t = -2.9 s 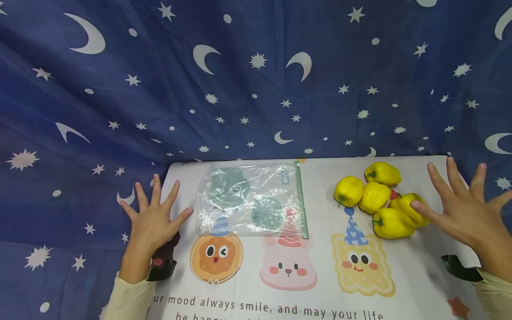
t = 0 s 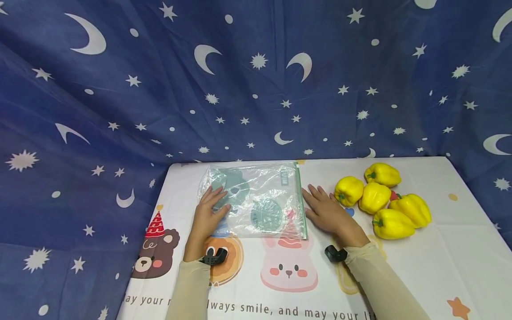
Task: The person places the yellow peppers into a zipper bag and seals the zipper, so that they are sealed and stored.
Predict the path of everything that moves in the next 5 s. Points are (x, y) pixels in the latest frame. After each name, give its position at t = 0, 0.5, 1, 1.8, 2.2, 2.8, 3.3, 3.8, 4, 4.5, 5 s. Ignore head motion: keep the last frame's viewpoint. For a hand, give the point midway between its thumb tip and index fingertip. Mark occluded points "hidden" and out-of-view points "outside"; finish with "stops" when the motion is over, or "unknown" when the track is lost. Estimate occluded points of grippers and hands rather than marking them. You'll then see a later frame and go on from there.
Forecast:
left hand: (228, 199) (228, 202) (230, 201) (223, 197) (222, 197) (219, 198) (216, 199) stops

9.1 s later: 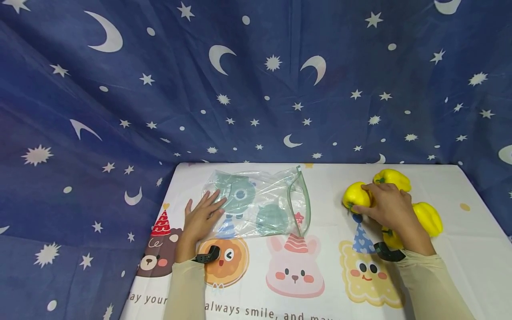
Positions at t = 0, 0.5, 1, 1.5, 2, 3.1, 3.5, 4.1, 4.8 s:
yellow bell pepper: (357, 196) (349, 194) (333, 198) (321, 204) (315, 204) (304, 204) (302, 205) (299, 204) (298, 204)
right hand: (357, 197) (350, 196) (334, 200) (321, 203) (316, 202) (305, 201) (308, 196) (307, 201) (306, 200)

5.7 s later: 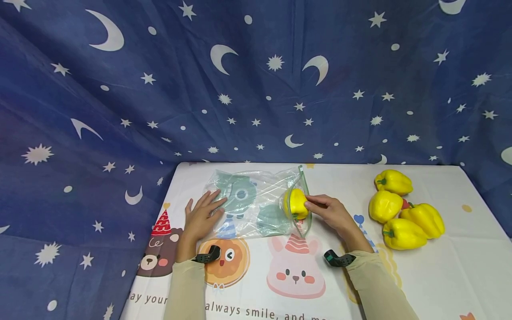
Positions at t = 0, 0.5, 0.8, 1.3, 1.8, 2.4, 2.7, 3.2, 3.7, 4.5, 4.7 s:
right hand: (304, 200) (301, 200) (298, 203) (295, 207) (297, 205) (318, 202) (334, 197) (367, 190) (384, 196) (389, 203) (388, 203)

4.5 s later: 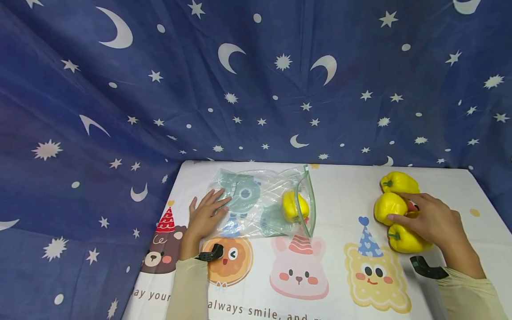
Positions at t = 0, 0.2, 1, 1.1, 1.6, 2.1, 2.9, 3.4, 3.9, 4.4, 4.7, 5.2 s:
yellow bell pepper: (390, 208) (390, 208) (389, 208) (389, 208) (387, 209) (386, 209) (381, 208) (373, 207) (362, 206) (353, 203) (348, 202) (336, 201)
right hand: (395, 205) (394, 205) (391, 204) (390, 205) (388, 209) (385, 206) (376, 205) (372, 198) (363, 199) (356, 197) (351, 196) (341, 195)

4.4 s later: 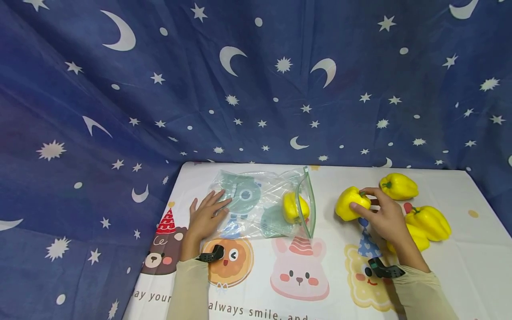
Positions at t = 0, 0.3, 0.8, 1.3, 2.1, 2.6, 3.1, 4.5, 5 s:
yellow bell pepper: (353, 204) (348, 203) (336, 201) (325, 197) (318, 196) (316, 197) (316, 198) (310, 198) (310, 197)
right hand: (355, 198) (351, 197) (340, 196) (332, 193) (325, 193) (324, 195) (327, 193) (321, 197) (322, 194)

